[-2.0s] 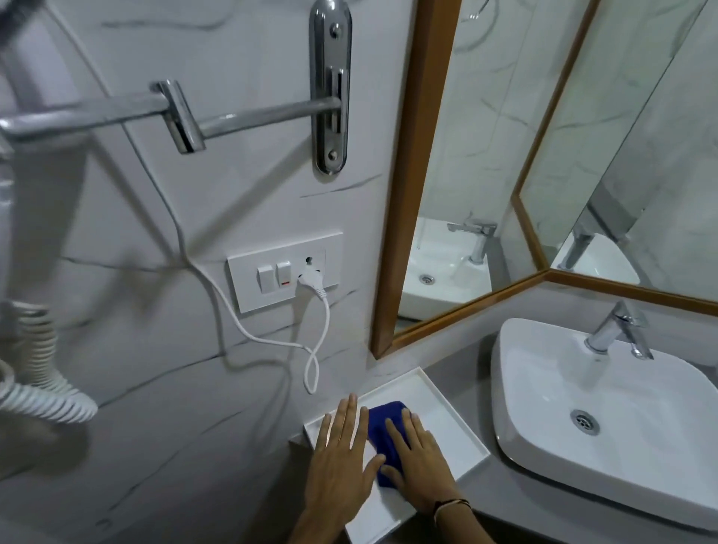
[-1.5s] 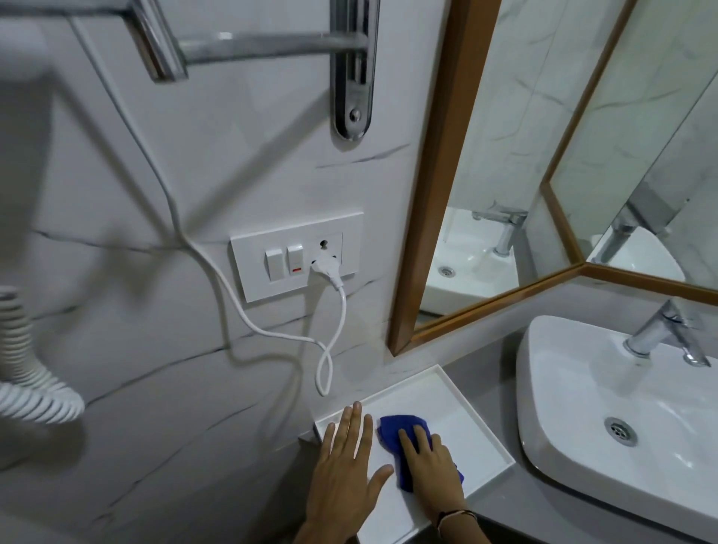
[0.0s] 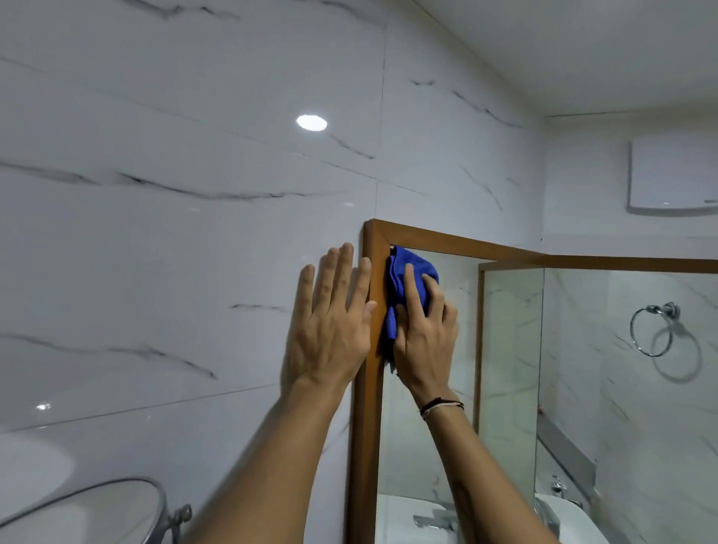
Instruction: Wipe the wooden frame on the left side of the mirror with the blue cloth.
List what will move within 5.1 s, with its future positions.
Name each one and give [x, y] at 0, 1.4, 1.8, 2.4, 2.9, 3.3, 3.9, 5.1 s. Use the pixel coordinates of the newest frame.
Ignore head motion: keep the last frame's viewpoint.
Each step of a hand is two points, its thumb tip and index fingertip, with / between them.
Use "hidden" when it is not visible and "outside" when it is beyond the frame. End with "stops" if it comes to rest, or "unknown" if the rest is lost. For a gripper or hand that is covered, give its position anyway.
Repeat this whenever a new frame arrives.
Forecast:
blue cloth: [411, 286] [432, 282] [411, 287] [411, 317] [410, 384] [407, 438] [398, 535] outside
left hand: [373, 300]/[358, 252] [365, 313]/[352, 268] [367, 315]/[357, 271] [367, 352]/[357, 310] [365, 396]/[353, 357] [362, 410]/[351, 370] [359, 462]/[344, 427] outside
right hand: [404, 306]/[415, 269] [408, 287]/[419, 257] [395, 304]/[403, 268] [388, 345]/[401, 306] [388, 388]/[400, 350] [385, 449]/[399, 407] outside/[382, 507] outside

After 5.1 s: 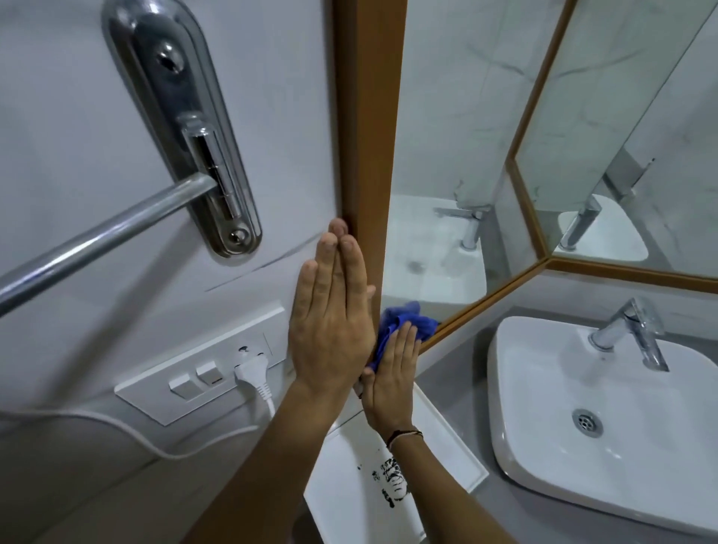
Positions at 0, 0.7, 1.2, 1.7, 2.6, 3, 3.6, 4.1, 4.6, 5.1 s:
blue cloth: [402, 337] [408, 343] [412, 341] [421, 335] [435, 161] [449, 74] hidden hidden hidden outside
left hand: [367, 278]/[334, 239] [371, 290]/[338, 253] [370, 289]/[338, 252] [367, 291]/[336, 253] [362, 218]/[333, 142] outside unknown
right hand: [371, 356]/[402, 324] [412, 329]/[435, 322] [418, 327]/[444, 321] [449, 312]/[466, 309] [393, 209]/[415, 143] [394, 122]/[421, 24] unknown

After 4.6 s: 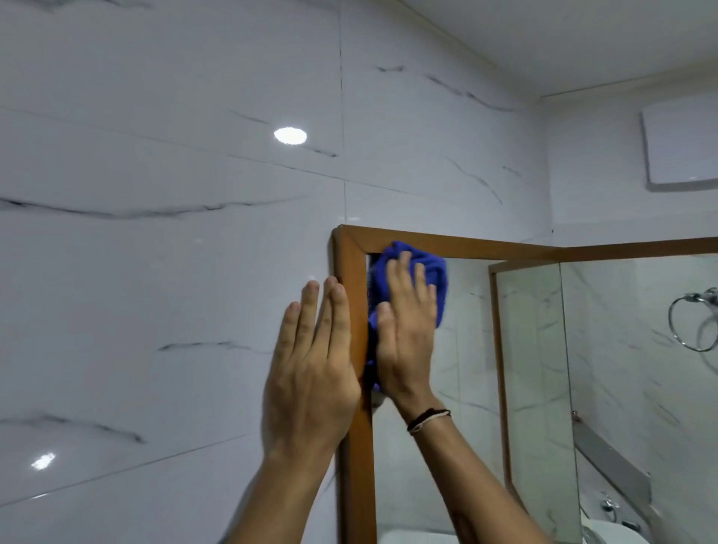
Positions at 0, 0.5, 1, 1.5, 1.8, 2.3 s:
blue cloth: [409, 292] [405, 456] [411, 543] outside outside outside
left hand: [340, 337]/[328, 286] [337, 379]/[331, 324] [348, 509]/[334, 455] outside outside outside
right hand: [384, 300]/[396, 258] [375, 498]/[385, 442] outside/[391, 527] outside outside outside

